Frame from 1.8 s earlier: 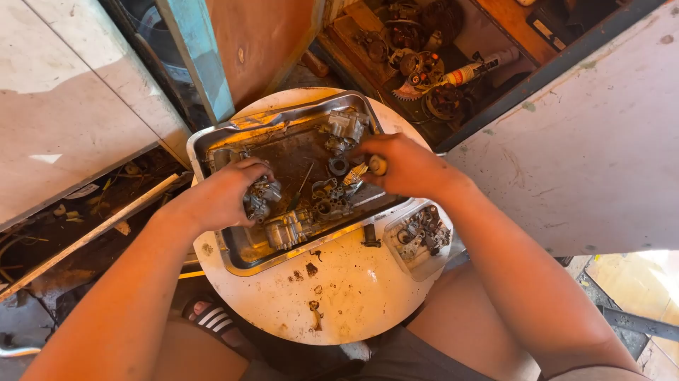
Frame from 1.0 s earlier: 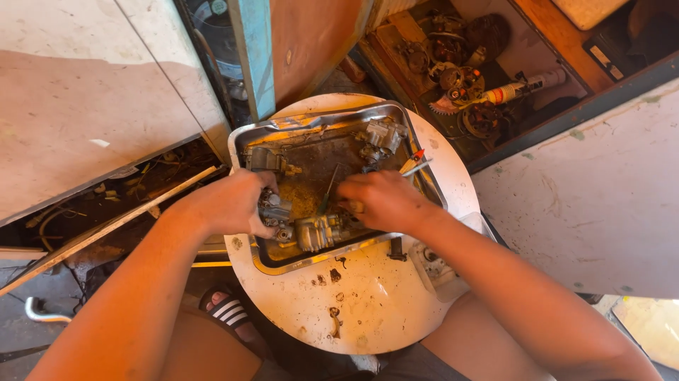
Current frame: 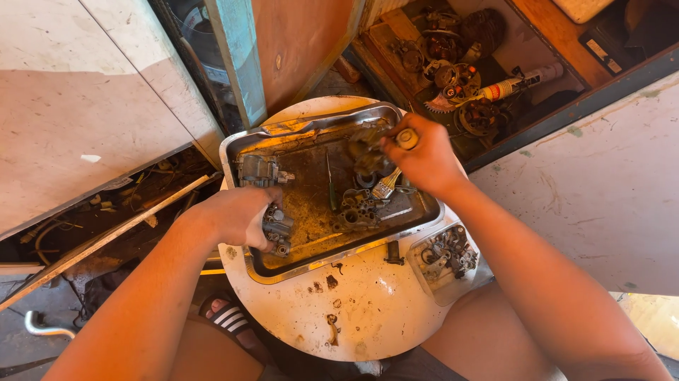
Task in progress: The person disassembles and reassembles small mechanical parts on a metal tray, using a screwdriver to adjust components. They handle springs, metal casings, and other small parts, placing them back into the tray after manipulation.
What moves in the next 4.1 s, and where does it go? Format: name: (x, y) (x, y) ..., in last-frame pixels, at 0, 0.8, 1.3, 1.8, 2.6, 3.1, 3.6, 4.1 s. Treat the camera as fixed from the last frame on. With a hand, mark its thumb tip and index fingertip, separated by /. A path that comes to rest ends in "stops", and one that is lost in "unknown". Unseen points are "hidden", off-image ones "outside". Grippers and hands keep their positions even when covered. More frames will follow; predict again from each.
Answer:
screwdriver with black and yellow handle: (406, 140) (411, 152) (390, 164) (391, 158) (379, 182) (374, 235) (379, 221) (374, 211)
grey metal carburetor body: (276, 225) (276, 221) (299, 230) (306, 256) (280, 265) (298, 224) (308, 211) (320, 189)
silver metal carburetor casing: (368, 151) (380, 156) hidden hidden hidden (354, 175) stops
left hand: (274, 251)/(275, 209) (277, 239)/(278, 198) (300, 205)/(290, 209) (303, 208)/(324, 215) (269, 217)/(310, 228) (268, 171)/(301, 206) (272, 176)/(313, 207) (274, 171)/(324, 186)
right hand: (382, 147)/(384, 140) (400, 161)/(406, 155) (360, 165)/(363, 160) (348, 166)/(350, 161) (351, 183)/(352, 175) (333, 248)/(324, 199) (344, 237)/(334, 189) (336, 231)/(346, 174)

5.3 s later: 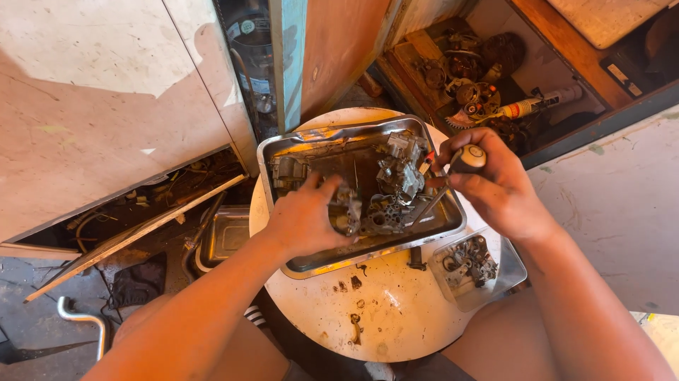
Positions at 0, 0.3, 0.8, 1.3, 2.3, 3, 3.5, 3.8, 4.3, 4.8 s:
screwdriver with black and yellow handle: (454, 175) (449, 175) (420, 192) (416, 192) (419, 190) (396, 187) (401, 190) (395, 184) (401, 185) (401, 183)
grey metal carburetor body: (344, 210) (346, 225) stops
left hand: (354, 242)/(340, 185) (350, 254)/(335, 204) (361, 249)/(334, 201) (362, 250)/(334, 205) (361, 249)/(334, 205) (366, 251)/(336, 209) stops
right hand: (449, 178)/(450, 149) (438, 182)/(447, 152) (414, 198)/(422, 171) (408, 196)/(431, 166) (413, 187)/(444, 164) (398, 189)/(402, 157) (412, 195)/(427, 165) (406, 190)/(414, 165) (417, 189)/(419, 166) (412, 185)/(420, 166)

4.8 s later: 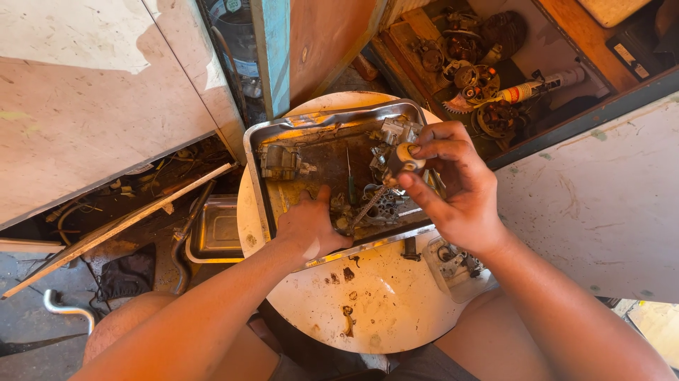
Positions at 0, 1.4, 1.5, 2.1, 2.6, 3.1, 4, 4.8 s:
right hand: (406, 176)/(415, 155) (402, 184)/(415, 161) (408, 187)/(413, 164) (416, 178)/(415, 159) (401, 197)/(414, 165) (405, 187)/(409, 164) stops

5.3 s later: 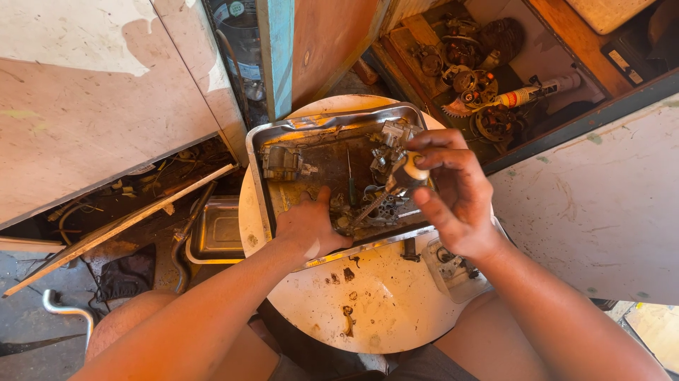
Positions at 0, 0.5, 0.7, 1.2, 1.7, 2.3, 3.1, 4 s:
screwdriver with black and yellow handle: (398, 181) (400, 176) (418, 170) (372, 224) (381, 212) (391, 203) (385, 216) (374, 225)
small coil spring: hidden hidden hidden (346, 222) (346, 218) (356, 209) (350, 226) (351, 227)
right hand: (417, 188)/(419, 165) (407, 180)/(431, 161) (445, 163)/(454, 140) (351, 232)/(343, 216) (358, 217)/(349, 207) (365, 207)/(356, 196) (364, 230)/(352, 216) (359, 235)/(344, 221)

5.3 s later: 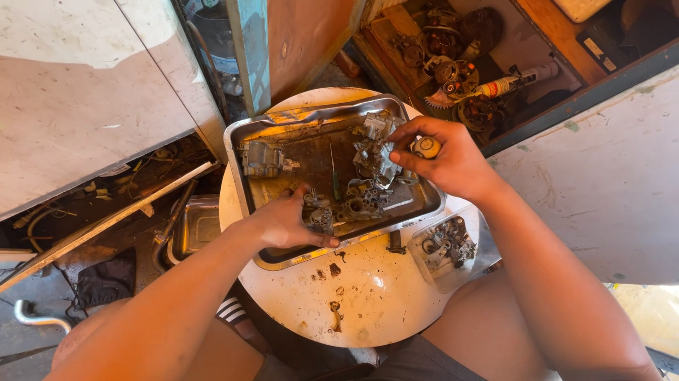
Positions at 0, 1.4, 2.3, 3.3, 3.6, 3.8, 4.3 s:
screwdriver with black and yellow handle: (424, 148) (357, 212) (372, 200) (385, 187) (370, 176) (378, 173) (396, 207)
grey metal carburetor body: (317, 214) (317, 209) (327, 209) (332, 233) (299, 175) (300, 177) (347, 210)
small coil spring: hidden hidden (345, 211) (336, 191) hidden hidden hidden
left hand: (342, 245)/(304, 191) (340, 228)/(317, 194) (331, 234)/(320, 190) (334, 263)/(335, 203) (318, 204)/(281, 150) (318, 205)/(281, 156) (347, 241)/(325, 186)
right hand: (394, 158)/(391, 140) (340, 233)/(334, 215) (356, 216)/(344, 205) (348, 197)/(343, 185) (355, 176)/(347, 163) (351, 183)/(342, 157) (385, 227)/(340, 166)

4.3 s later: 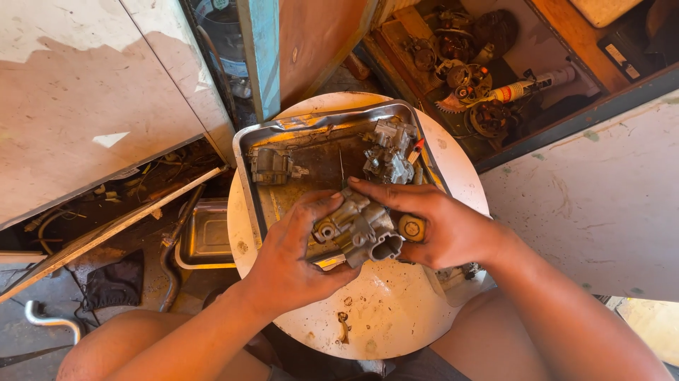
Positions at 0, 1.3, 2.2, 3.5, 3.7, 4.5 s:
screwdriver with black and yellow handle: (411, 228) (454, 151) (463, 153) (455, 154) (456, 153) (461, 148)
grey metal carburetor body: (359, 229) (342, 247) (344, 251) (342, 256) (344, 257) (352, 262)
left hand: (358, 260)/(337, 204) (359, 288)/(334, 228) (362, 281)/(348, 226) (356, 285)/(352, 236) (360, 287)/(353, 238) (365, 294)/(360, 242)
right hand: (398, 246)/(353, 184) (454, 151)/(476, 113) (484, 126)/(500, 105) (474, 132)/(484, 102) (471, 132)/(504, 104) (493, 123)/(503, 103)

